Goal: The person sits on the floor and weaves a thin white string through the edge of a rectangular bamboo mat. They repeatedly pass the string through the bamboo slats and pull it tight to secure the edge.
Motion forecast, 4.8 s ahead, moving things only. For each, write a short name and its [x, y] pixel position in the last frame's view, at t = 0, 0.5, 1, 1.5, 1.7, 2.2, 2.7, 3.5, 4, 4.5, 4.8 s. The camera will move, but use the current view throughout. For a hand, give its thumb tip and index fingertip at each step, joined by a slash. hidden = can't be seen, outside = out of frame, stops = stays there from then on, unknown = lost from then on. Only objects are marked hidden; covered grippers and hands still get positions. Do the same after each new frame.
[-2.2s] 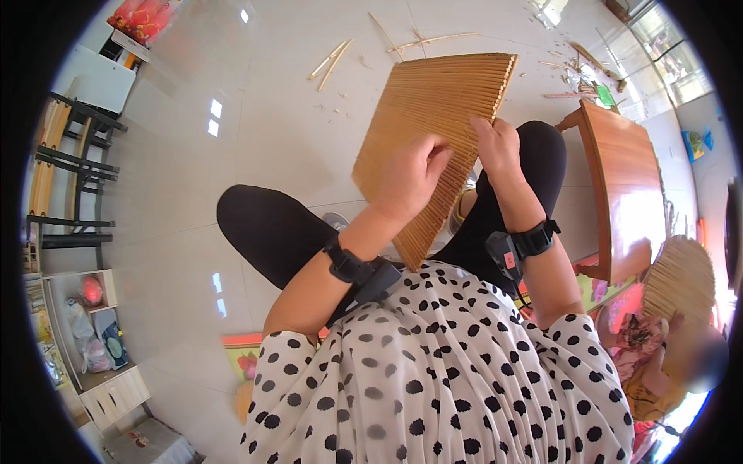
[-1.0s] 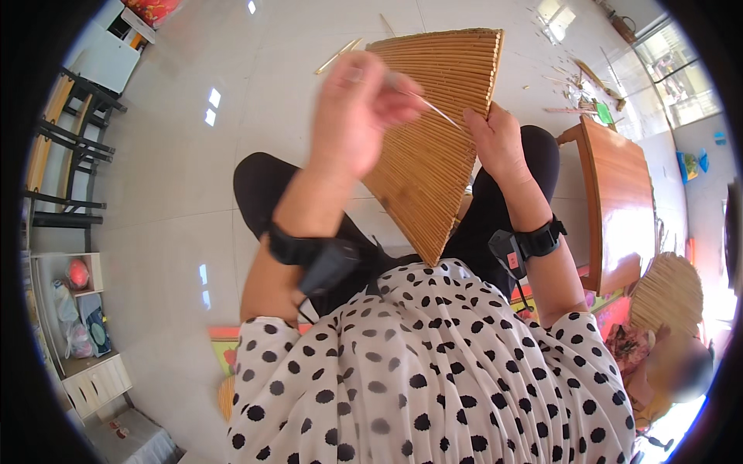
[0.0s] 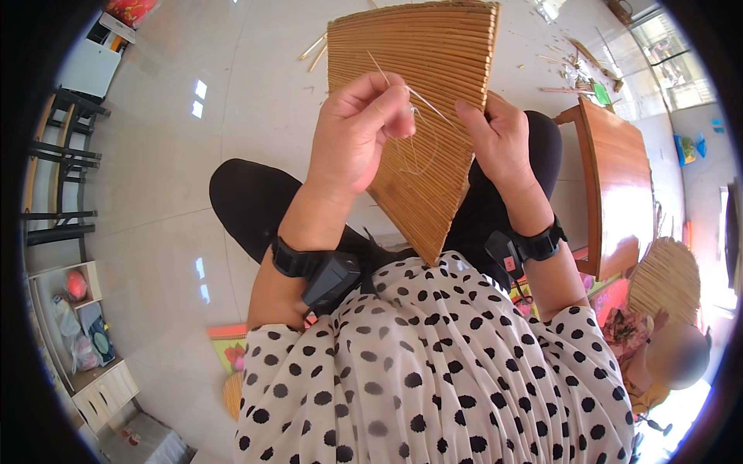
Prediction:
rectangular bamboo mat: [418, 110] [401, 127] [378, 124] [372, 111] [373, 107] [373, 110] [369, 110] [361, 109] [287, 125] [273, 140] [269, 144]
needle with thin white string: [418, 107] [396, 87] [358, 84] [379, 107] [390, 115] [393, 126] [401, 130] [348, 164] [317, 186] [294, 224] [292, 231]
left hand: [396, 85]/[407, 95] [392, 67]/[398, 72] [359, 82]/[362, 84] [364, 120]/[362, 111] [381, 123]/[376, 119] [382, 131]/[376, 130] [381, 147]/[386, 132] [382, 157]/[387, 142] [304, 195]/[301, 192] [281, 227]/[281, 217] [278, 234]/[277, 224]
right hand: [462, 102]/[463, 110] [427, 101]/[437, 117] [403, 114]/[417, 126] [411, 128]/[420, 116] [420, 127]/[428, 116] [426, 132]/[433, 125] [426, 135]/[431, 130] [414, 143]/[422, 137] [334, 181]/[341, 159] [317, 204]/[320, 180] [316, 209]/[316, 187]

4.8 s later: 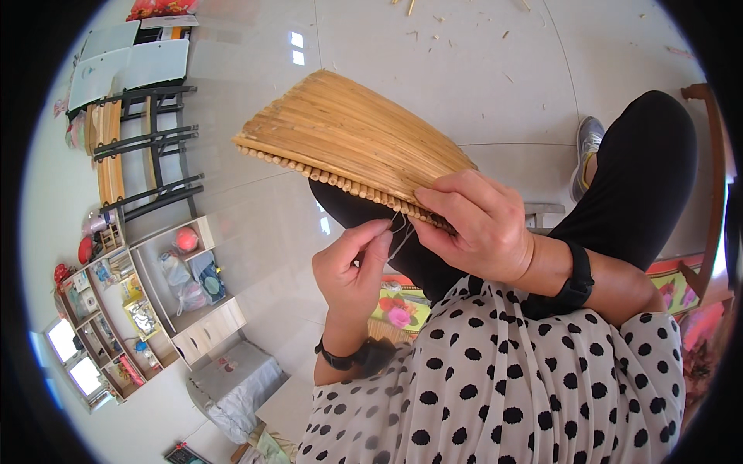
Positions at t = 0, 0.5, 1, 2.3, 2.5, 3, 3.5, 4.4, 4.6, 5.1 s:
rectangular bamboo mat: [360, 142] [362, 140] [367, 133] [379, 111] [379, 111] [412, 115] [468, 48] [561, 131] [563, 125] [579, 129]
needle with thin white string: [399, 232] [403, 231] [410, 228] [420, 174] [435, 163] [466, 142] [564, 33] [606, 120] [597, 114] [567, 95]
left hand: [384, 235]/[382, 224] [385, 235]/[384, 226] [393, 219]/[392, 209] [420, 172]/[404, 169] [415, 168]/[397, 155] [344, 58]/[322, 25] [482, 18]/[437, 11] [599, 126]/[599, 114] [605, 115]/[604, 111] [545, 76]/[543, 80]
right hand: [426, 214]/[424, 196] [426, 212]/[424, 193] [432, 207]/[430, 186] [447, 188]/[446, 155] [448, 188]/[444, 155] [487, 130]/[475, 102] [582, 38]/[561, 47] [610, 153]/[609, 125] [609, 139]/[612, 124] [625, 120]/[633, 135]

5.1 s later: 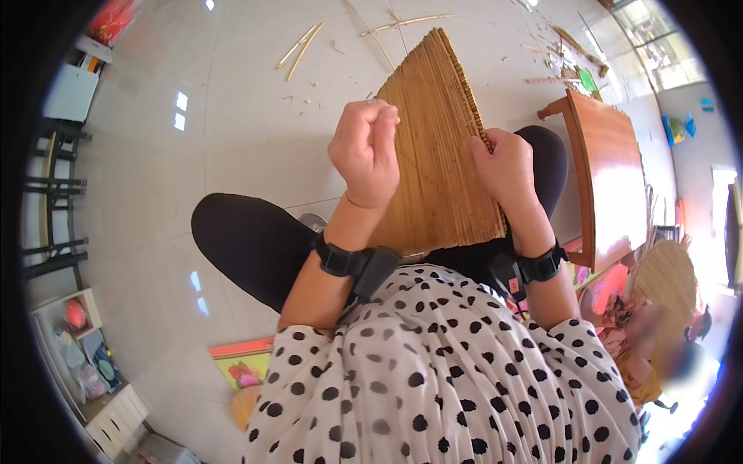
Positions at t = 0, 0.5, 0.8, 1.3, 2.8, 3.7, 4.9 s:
rectangular bamboo mat: [432, 157] [413, 148] [437, 153] [406, 140] [393, 143] [404, 142] [398, 152]
needle with thin white string: [418, 125] hidden hidden hidden [379, 173] [374, 154] [426, 162]
left hand: [400, 114]/[399, 117] [451, 117]/[448, 120] [423, 103]/[412, 112] [451, 125]/[435, 144] [333, 172]/[345, 168] [327, 137]/[336, 134] [408, 177]/[409, 175]
right hand: [471, 139]/[480, 150] [461, 142]/[471, 153] [475, 143]/[483, 157] [455, 144]/[462, 152] [412, 185]/[417, 168] [436, 174]/[440, 157] [444, 176]/[449, 155]

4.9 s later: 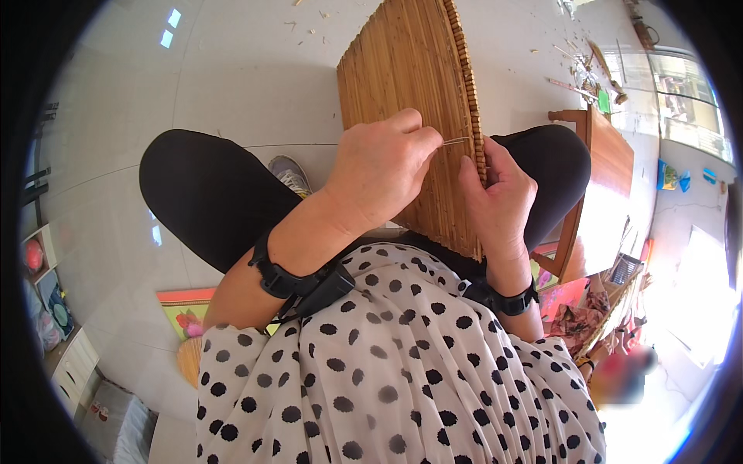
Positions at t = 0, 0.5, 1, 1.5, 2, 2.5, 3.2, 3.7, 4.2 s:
rectangular bamboo mat: [418, 116] [418, 116] [416, 116] [415, 115] [412, 116] [371, 84] [374, 98] [377, 93] [382, 91]
needle with thin white string: [454, 140] [457, 142] [455, 142] [454, 140] [453, 140] [390, 142] [345, 191] [348, 180] [356, 175]
left hand: [426, 152]/[428, 149] [427, 151]/[431, 151] [423, 151]/[428, 151] [422, 151]/[426, 149] [417, 147]/[422, 146] [379, 156]/[378, 148] [330, 200]/[334, 199] [329, 186]/[339, 179] [338, 177]/[347, 170]
right hand: [465, 160]/[476, 138] [466, 160]/[477, 138] [464, 159]/[476, 137] [464, 158]/[475, 136] [459, 160]/[471, 136] [415, 165]/[420, 134] [397, 200]/[402, 164] stops

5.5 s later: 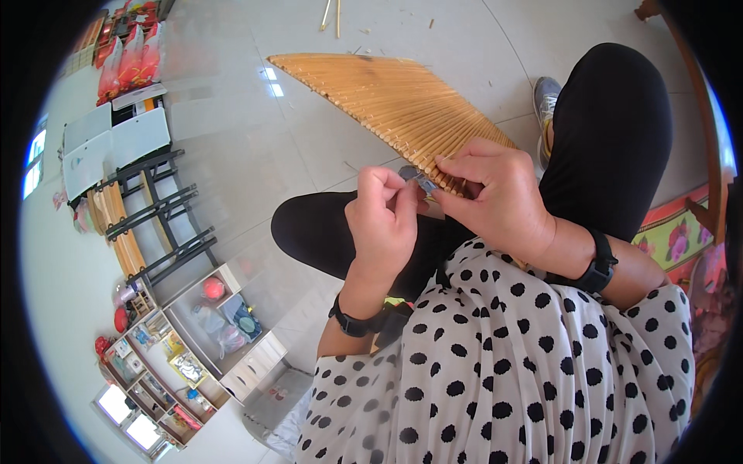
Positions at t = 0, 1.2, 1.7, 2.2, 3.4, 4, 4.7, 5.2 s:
rectangular bamboo mat: [401, 110] [434, 130] [415, 89] [456, 50] [469, 84] [458, 94] [448, 85] [443, 86]
needle with thin white string: hidden [441, 142] [482, 55] [460, 12] [410, 96] [322, 133] [494, 97] [462, 115]
left hand: [411, 180]/[401, 184] [343, 63]/[344, 43] [352, 88]/[338, 83] [441, 151]/[426, 141] [386, 100]/[396, 97] [191, 221]/[190, 218] [475, 119]/[474, 114] [443, 113]/[458, 115]
right hand: [440, 193]/[439, 167] [473, 131]/[475, 105] outside outside/[495, 13] [519, 63]/[539, 81] [525, 72]/[533, 71] [504, 106]/[512, 76] [501, 112]/[510, 88]

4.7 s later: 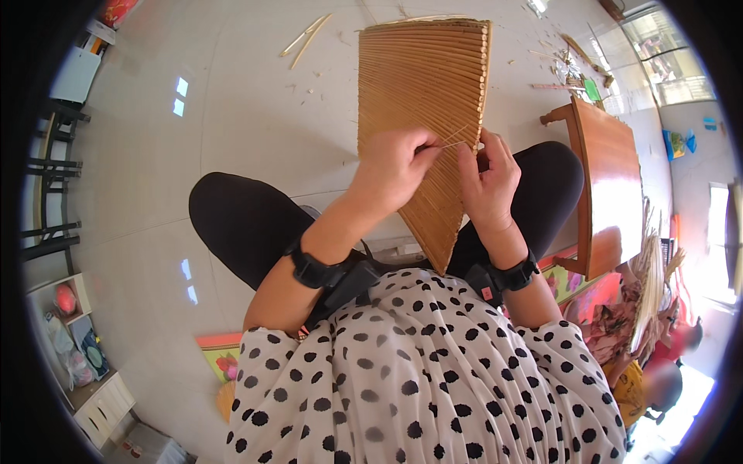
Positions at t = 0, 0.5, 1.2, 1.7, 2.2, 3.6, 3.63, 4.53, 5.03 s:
rectangular bamboo mat: [423, 122] [424, 119] [420, 124] [419, 120] [418, 122] [355, 107] [355, 109] [366, 113] [363, 116]
needle with thin white string: [453, 139] [456, 132] [438, 155] [454, 155] [455, 154] [362, 196] [362, 198] [347, 213] [361, 211]
left hand: [434, 151]/[431, 149] [445, 126]/[450, 132] [408, 147]/[414, 135] [422, 165]/[434, 156] [424, 164]/[435, 155] [341, 191]/[344, 188] [338, 193]/[342, 189] [332, 199]/[338, 191] [351, 190]/[353, 189]
right hand: [460, 146]/[471, 129] [460, 148]/[472, 134] [461, 155]/[473, 144] [467, 156]/[477, 147] [465, 156]/[475, 149] [385, 185]/[404, 166] [384, 187]/[402, 167] [383, 198]/[402, 169] [380, 197]/[397, 172]

